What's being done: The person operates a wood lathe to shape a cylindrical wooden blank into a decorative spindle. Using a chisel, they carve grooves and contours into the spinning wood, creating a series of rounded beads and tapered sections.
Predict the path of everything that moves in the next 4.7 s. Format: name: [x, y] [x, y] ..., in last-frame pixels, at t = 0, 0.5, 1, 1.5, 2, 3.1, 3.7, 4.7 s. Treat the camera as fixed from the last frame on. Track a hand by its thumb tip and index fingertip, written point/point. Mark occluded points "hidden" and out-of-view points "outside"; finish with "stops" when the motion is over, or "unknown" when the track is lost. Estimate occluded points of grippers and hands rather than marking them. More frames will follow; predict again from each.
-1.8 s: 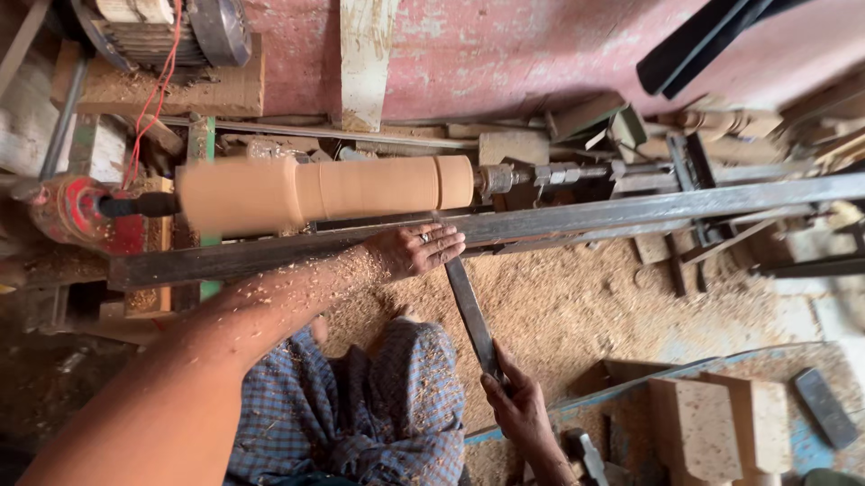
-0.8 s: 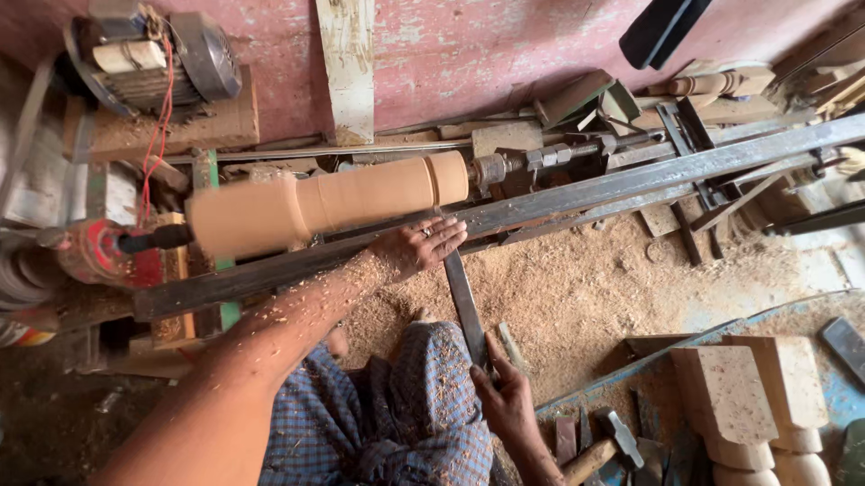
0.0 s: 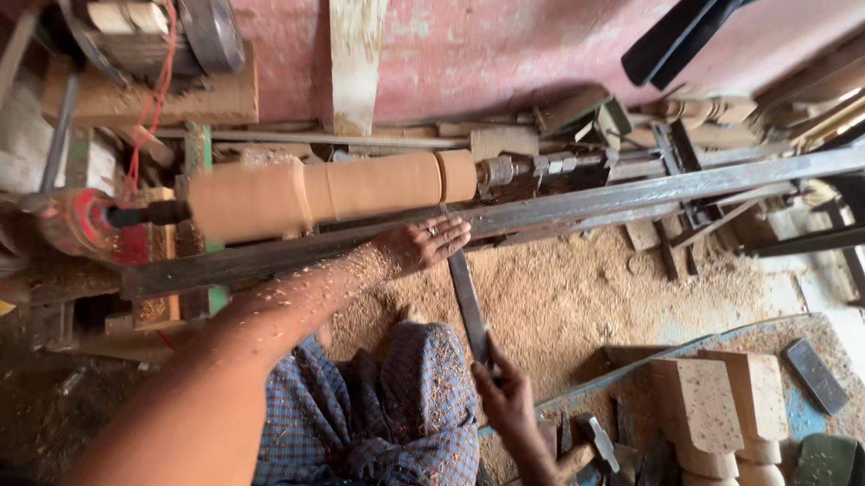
left hand: [441, 244]/[465, 234] [439, 253]/[463, 240] [439, 251]/[471, 235] [440, 246]/[465, 231] [440, 251]/[468, 241] [450, 251]/[470, 244] [442, 247]/[461, 240] [417, 259]/[440, 244]
right hand: [474, 370]/[485, 339] [466, 378]/[480, 343] [483, 372]/[492, 342] [494, 361]/[500, 332] [457, 377]/[472, 344] [490, 371]/[498, 339] [478, 373]/[484, 340] [465, 376]/[479, 340]

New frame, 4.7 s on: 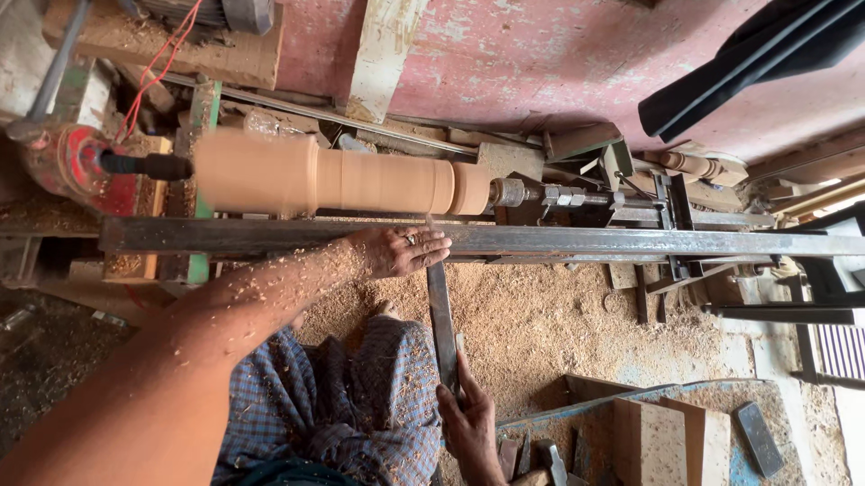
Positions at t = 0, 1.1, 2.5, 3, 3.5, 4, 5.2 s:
right hand: [439, 390]/[459, 356] [434, 386]/[450, 352] [435, 395]/[450, 361] [428, 382]/[439, 352] [433, 387]/[444, 356] [448, 380]/[457, 347] [428, 376]/[455, 345]

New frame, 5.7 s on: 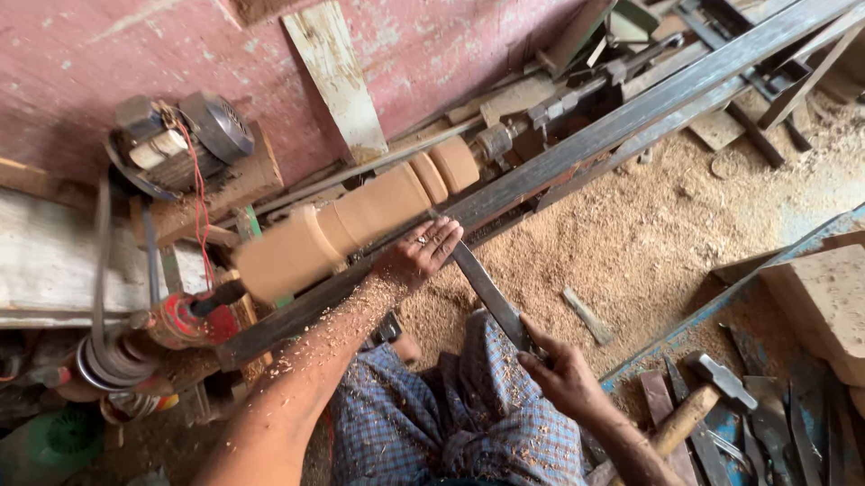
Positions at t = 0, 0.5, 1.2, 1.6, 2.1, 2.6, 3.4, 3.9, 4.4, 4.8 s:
long flat steel chisel: [487, 290] [478, 291] [479, 287] [480, 285] [487, 285] [493, 281] [507, 278] [504, 266] [496, 276] [478, 289]
right hand: [521, 359]/[526, 319] [502, 365]/[513, 329] [501, 358]/[513, 318] [506, 359]/[515, 322] [516, 359]/[519, 323] [528, 346]/[535, 311] [556, 346]/[554, 308] [562, 323]/[555, 286] [534, 351]/[538, 314] [501, 364]/[511, 326]

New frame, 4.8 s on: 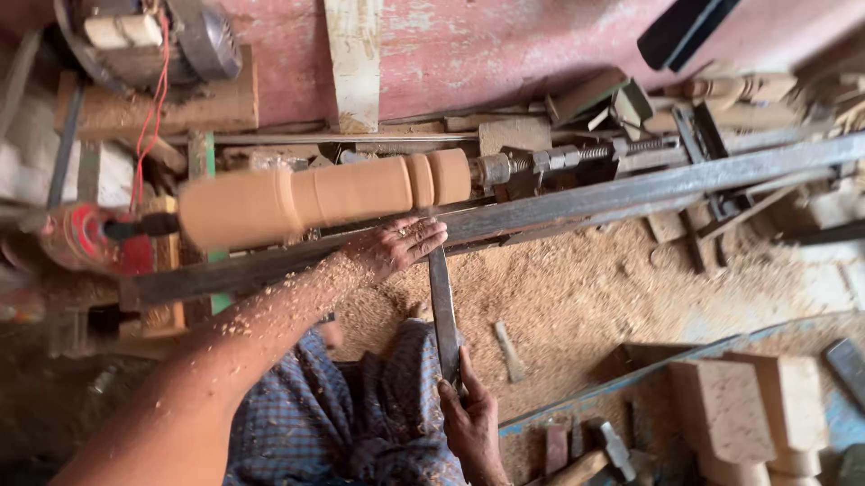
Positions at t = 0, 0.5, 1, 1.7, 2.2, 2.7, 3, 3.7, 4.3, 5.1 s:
long flat steel chisel: [443, 305] [443, 308] [435, 306] [464, 282] [479, 291] [484, 286] [448, 297] [440, 294] [467, 284] [454, 290]
left hand: [413, 250]/[446, 233] [421, 257]/[450, 242] [419, 248]/[451, 229] [421, 240]/[456, 224] [438, 240]/[462, 228] [446, 242]/[463, 230] [421, 242]/[448, 230] [414, 242]/[441, 230] stops
right hand: [442, 386]/[461, 350] [435, 388]/[459, 356] [416, 385]/[441, 357] [465, 371]/[480, 338] [499, 370]/[506, 338] [505, 367]/[513, 329] [442, 384]/[465, 344] [439, 376]/[459, 337] [501, 360]/[502, 325] [483, 368]/[484, 335]

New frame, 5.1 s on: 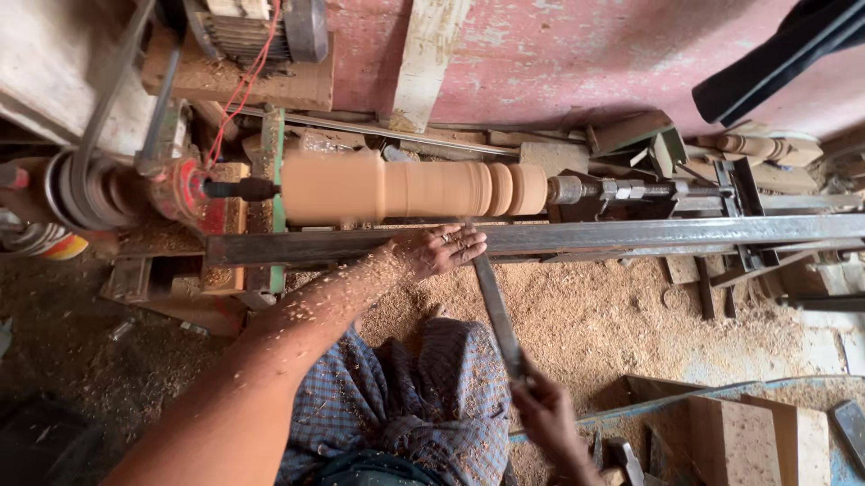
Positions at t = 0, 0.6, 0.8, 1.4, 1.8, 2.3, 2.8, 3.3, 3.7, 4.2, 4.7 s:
long flat steel chisel: [495, 302] [470, 305] [474, 307] [495, 301] [472, 303] [502, 303] [470, 304] [475, 306] [509, 303] [467, 306] [461, 302]
right hand: [515, 382]/[517, 350] [448, 385]/[471, 352] [461, 393]/[479, 359] [505, 384]/[515, 350] [455, 387]/[474, 352] [517, 379]/[521, 345] [449, 378]/[475, 348] [458, 381]/[481, 347] [529, 376]/[528, 343] [446, 384]/[468, 355] [435, 378]/[463, 349]

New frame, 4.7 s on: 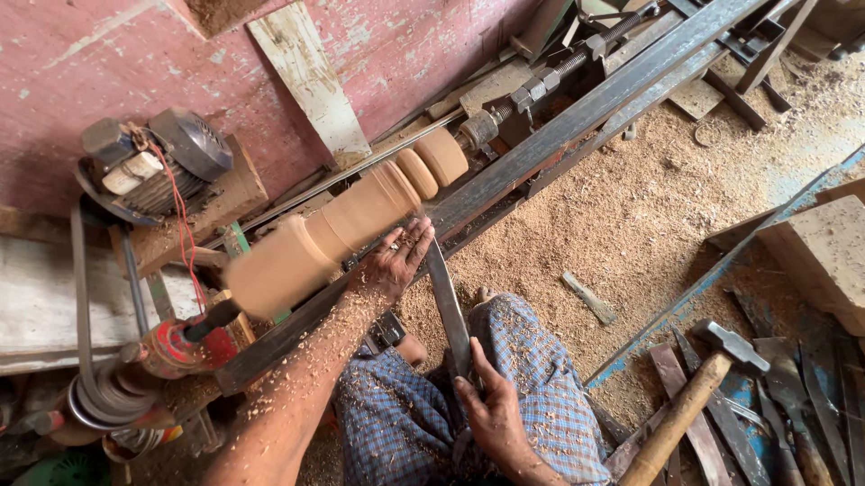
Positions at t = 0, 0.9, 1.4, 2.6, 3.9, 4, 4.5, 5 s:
long flat steel chisel: [446, 297] [442, 299] [448, 293] [486, 281] [489, 283] [491, 281] [488, 287] [496, 275]
left hand: [408, 255]/[430, 226] [406, 259]/[428, 225] [405, 251]/[436, 223] [425, 249]/[445, 220] [433, 246]/[450, 224] [428, 249]/[449, 226] [443, 245]/[460, 225] [443, 252]/[457, 225]
right hand: [459, 380]/[474, 338] [445, 380]/[463, 339] [454, 376]/[470, 335] [516, 350]/[519, 311] [534, 357]/[535, 314] [541, 353]/[541, 311] [526, 368]/[531, 330] [545, 348]/[539, 310]

